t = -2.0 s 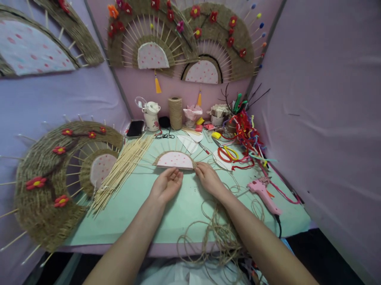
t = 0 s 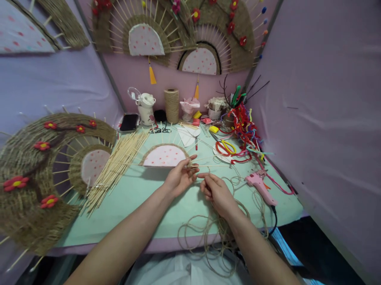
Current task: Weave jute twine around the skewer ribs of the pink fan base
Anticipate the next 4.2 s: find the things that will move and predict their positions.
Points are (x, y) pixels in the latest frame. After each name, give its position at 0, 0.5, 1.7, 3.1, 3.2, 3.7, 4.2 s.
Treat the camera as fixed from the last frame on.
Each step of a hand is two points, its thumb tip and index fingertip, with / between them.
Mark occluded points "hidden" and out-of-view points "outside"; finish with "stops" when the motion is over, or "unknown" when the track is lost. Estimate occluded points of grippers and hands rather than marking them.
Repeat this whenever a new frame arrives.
pink dotted fan base with skewer ribs: (165, 156) (165, 156) (164, 156) (160, 162) (160, 162) (162, 163) (157, 161)
pink hot glue gun: (260, 188) (260, 188) (260, 188) (260, 188) (260, 188) (260, 188) (260, 179)
loose jute twine: (210, 236) (210, 237) (211, 235) (219, 225) (218, 225) (223, 220) (223, 223)
left hand: (190, 160)/(196, 155) (193, 163)/(201, 156) (196, 165)/(200, 158) (187, 157)/(193, 152) stops
right hand: (204, 174)/(199, 176) (203, 176)/(198, 183) (212, 175)/(209, 176) (198, 182)/(194, 180) (195, 183)/(192, 182) (194, 181)/(192, 182) (259, 185)/(259, 185)

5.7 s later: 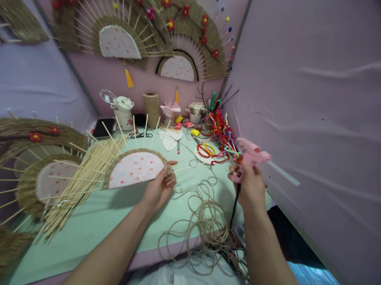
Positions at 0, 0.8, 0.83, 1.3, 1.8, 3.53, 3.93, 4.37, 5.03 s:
pink dotted fan base with skewer ribs: (136, 168) (132, 159) (129, 159) (119, 163) (121, 166) (119, 163) (128, 158) (135, 157) (135, 158)
pink hot glue gun: (249, 156) (226, 165) (227, 166) (212, 174) (195, 183) hidden (200, 187) (207, 187) (207, 187)
left hand: (169, 165)/(176, 163) (155, 159)/(164, 155) (154, 158)/(162, 154) (146, 158)/(146, 154) (149, 162)/(147, 155) (146, 159)/(145, 159) (152, 150)/(150, 162) (157, 149)/(154, 163) (157, 149)/(156, 163)
right hand: (241, 159)/(239, 160) (210, 166)/(214, 166) (212, 166)/(216, 166) unknown

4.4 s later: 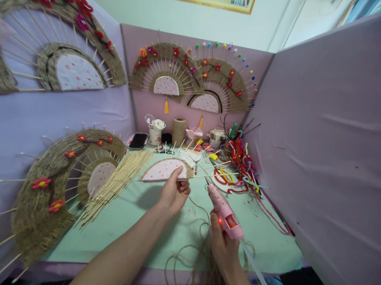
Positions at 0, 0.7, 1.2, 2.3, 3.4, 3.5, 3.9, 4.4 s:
pink hot glue gun: (224, 212) (225, 212) (225, 212) (241, 195) (255, 218) stops
left hand: (184, 166)/(179, 177) (184, 166)/(180, 178) (183, 167)/(180, 178) (180, 167)/(176, 174) (177, 171)/(179, 173) (176, 170)/(177, 171) (179, 173)/(182, 173) (181, 175)/(191, 175)
right hand: (212, 214)/(211, 204) (212, 215)/(214, 199) (212, 214)/(214, 199) (239, 200)/(241, 200) (185, 199)/(184, 202) (192, 196)/(191, 201) (202, 196)/(204, 192) (206, 200)/(208, 199)

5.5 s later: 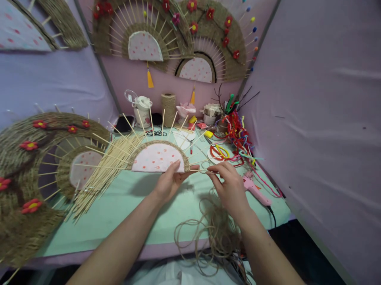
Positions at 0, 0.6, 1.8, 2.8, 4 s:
left hand: (181, 160)/(193, 163) (181, 160)/(192, 163) (182, 161)/(198, 170) stops
right hand: (210, 172)/(207, 171) (206, 175)/(206, 178) (210, 179)/(208, 180) (211, 174)/(211, 175) (212, 172)/(213, 170)

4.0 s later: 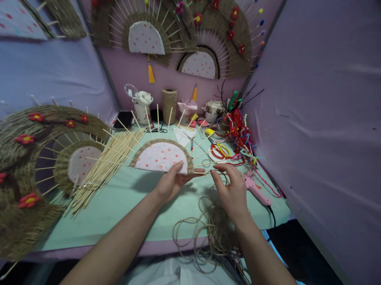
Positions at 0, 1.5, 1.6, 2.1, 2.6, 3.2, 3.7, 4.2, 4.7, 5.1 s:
left hand: (184, 161)/(199, 168) (183, 159)/(196, 161) (183, 160)/(196, 161) (186, 163)/(200, 167) (184, 161)/(194, 163) (185, 163)/(195, 165) (187, 164)/(197, 166) (190, 166)/(202, 169) (188, 166)/(201, 172) (188, 167)/(199, 169)
right hand: (214, 170)/(215, 168) (205, 170)/(204, 172) (205, 170)/(204, 172) (205, 170)/(205, 174) (206, 172)/(203, 172) (206, 172)/(208, 169) (206, 170)/(213, 168) (207, 172)/(214, 170) (207, 175)/(213, 172) (207, 175)/(211, 173)

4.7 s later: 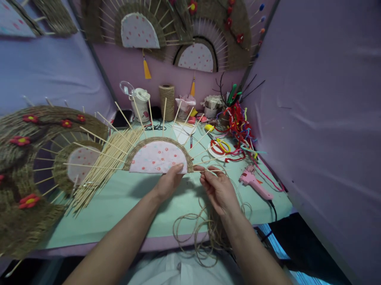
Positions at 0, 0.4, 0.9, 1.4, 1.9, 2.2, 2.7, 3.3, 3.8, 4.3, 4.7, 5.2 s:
left hand: (186, 162)/(199, 168) (186, 163)/(197, 166) (187, 163)/(199, 169) (188, 164)/(200, 173) (189, 165)/(201, 172) (184, 162)/(197, 168) (183, 162)/(196, 166) (187, 166)/(197, 170) (185, 163)/(194, 166) (195, 166)/(197, 164) (197, 163)/(196, 158) (195, 165)/(195, 158)
right hand: (205, 171)/(211, 168) (205, 172)/(210, 170) (206, 173)/(209, 171) (205, 174)/(207, 170) (205, 173)/(207, 173) (208, 170)/(205, 170) (203, 174)/(208, 162) (205, 175)/(213, 167) (206, 171)/(206, 171) (204, 173)/(206, 177) (206, 169)/(203, 167) (206, 170)/(206, 169)

